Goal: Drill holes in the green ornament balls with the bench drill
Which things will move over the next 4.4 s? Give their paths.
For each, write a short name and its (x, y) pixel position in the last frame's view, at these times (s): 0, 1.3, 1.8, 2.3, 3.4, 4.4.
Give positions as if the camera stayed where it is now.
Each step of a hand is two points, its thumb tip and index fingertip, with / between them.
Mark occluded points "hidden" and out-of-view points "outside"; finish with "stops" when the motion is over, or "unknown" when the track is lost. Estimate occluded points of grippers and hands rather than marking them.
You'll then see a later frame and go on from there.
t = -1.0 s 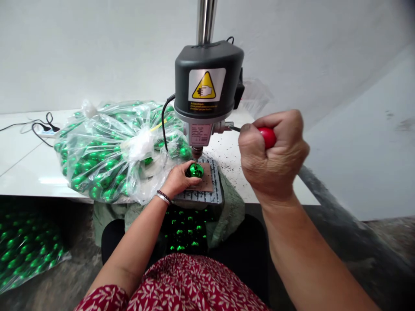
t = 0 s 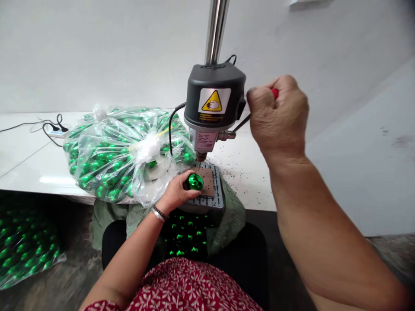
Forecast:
drill feed lever with red knob: (274, 94) (277, 94) (275, 94) (273, 94) (274, 94) (266, 144)
green ornament ball: hidden (161, 170) (162, 169) (166, 167) (197, 176) (198, 176)
left hand: (199, 192)/(198, 174) (166, 165)/(167, 168) (166, 163)/(166, 163) (169, 168)/(168, 157) (202, 182)/(198, 166) (203, 183)/(199, 171)
right hand: (254, 87)/(261, 97) (254, 89)/(263, 97) (252, 89)/(260, 97) (251, 89)/(261, 97) (252, 86)/(265, 95) (252, 135)/(253, 141)

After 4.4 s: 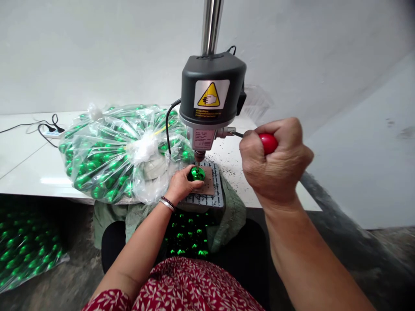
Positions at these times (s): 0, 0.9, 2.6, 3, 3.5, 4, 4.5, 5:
drill feed lever with red knob: (267, 143) (274, 105) (277, 98) stops
green ornament ball: hidden hidden hidden hidden (171, 180) (183, 174) (188, 172) (195, 175)
right hand: (252, 133)/(253, 139) (250, 100)/(255, 113) (251, 93)/(259, 99) (250, 94)/(259, 99) (251, 94)/(260, 99) (253, 87)/(257, 99) (253, 84)/(259, 97) (249, 89)/(258, 97)

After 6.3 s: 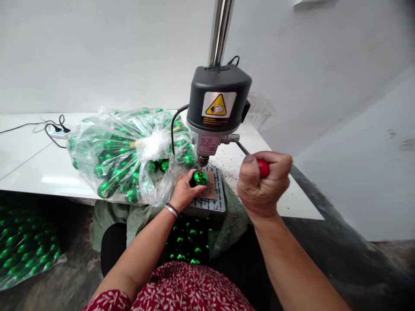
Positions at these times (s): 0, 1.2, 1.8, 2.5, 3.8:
drill feed lever with red knob: (262, 168) (280, 106) (281, 105) (280, 106) (271, 153)
green ornament ball: (199, 180) (187, 205) hidden hidden hidden
green ornament ball: hidden (163, 166) (169, 169) (192, 177) (200, 179)
left hand: (204, 187)/(200, 173) (162, 167)/(167, 163) (172, 171)/(171, 162) (199, 178)/(195, 173) (204, 187)/(201, 172)
right hand: (248, 158)/(250, 161) (256, 101)/(264, 110) (259, 99)/(266, 110) (254, 99)/(268, 108) (253, 141)/(258, 148)

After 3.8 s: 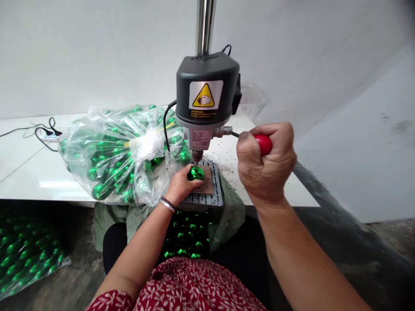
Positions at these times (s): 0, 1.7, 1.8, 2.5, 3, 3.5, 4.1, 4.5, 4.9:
drill feed lever with red knob: (263, 143) (273, 99) (273, 98) (271, 99) (270, 100) (262, 73) stops
green ornament ball: hidden hidden hidden (182, 180) (185, 177) (188, 174) (191, 172) stops
left hand: (201, 182)/(197, 167) (162, 159)/(163, 149) (164, 158)/(162, 145) (187, 185)/(181, 170) unknown
right hand: (244, 132)/(249, 139) (246, 93)/(255, 100) (246, 92)/(254, 101) (246, 93)/(254, 102) (245, 94)/(255, 102) (246, 65)/(257, 82) (247, 64)/(256, 81) (247, 65)/(259, 80) (248, 64)/(260, 80)

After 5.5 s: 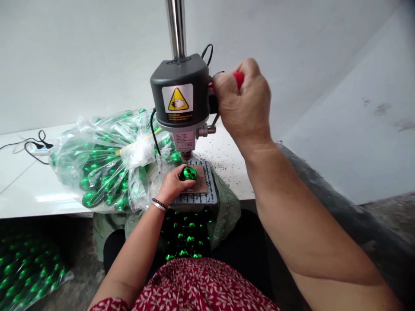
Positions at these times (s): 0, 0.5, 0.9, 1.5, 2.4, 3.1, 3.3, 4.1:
drill feed lever with red knob: (238, 79) (240, 143) (236, 158) (242, 131) (240, 95) stops
clear plastic bag of green balls: (112, 162) (112, 162) (112, 162) (112, 162) (121, 164) (119, 159) (119, 159) (115, 160)
left hand: (193, 181)/(190, 167) (194, 182)/(191, 170) (194, 183)/(192, 169) (194, 182)/(190, 171) (88, 172)/(90, 173) (100, 172)/(90, 166) (143, 179)/(136, 164) (144, 171)/(144, 162)
right hand: (220, 75)/(233, 88) (224, 133)/(229, 139) (221, 149)/(226, 153) (221, 126)/(227, 132) (216, 88)/(226, 99) (219, 91)/(229, 98) stops

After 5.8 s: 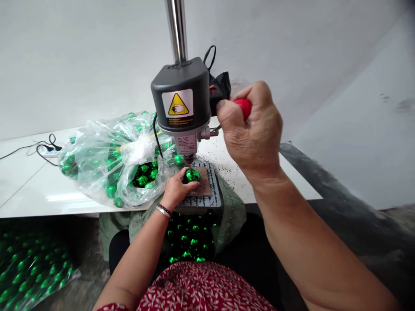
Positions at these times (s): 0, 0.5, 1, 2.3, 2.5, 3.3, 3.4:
drill feed lever with red knob: (243, 108) (242, 143) (238, 161) (245, 97) stops
green ornament ball: hidden hidden hidden (155, 188) (151, 175) (177, 176) (179, 175)
left hand: (197, 183)/(190, 169) (197, 184)/(192, 171) (198, 184)/(192, 172) (157, 195)/(159, 186) (154, 181)/(152, 169) (177, 174)/(174, 166) (181, 175)/(175, 166)
right hand: (222, 100)/(231, 109) (224, 133)/(230, 139) (221, 157)/(225, 158) (223, 94)/(232, 102) (220, 96)/(232, 103) (216, 95)/(233, 101) (216, 96)/(233, 101)

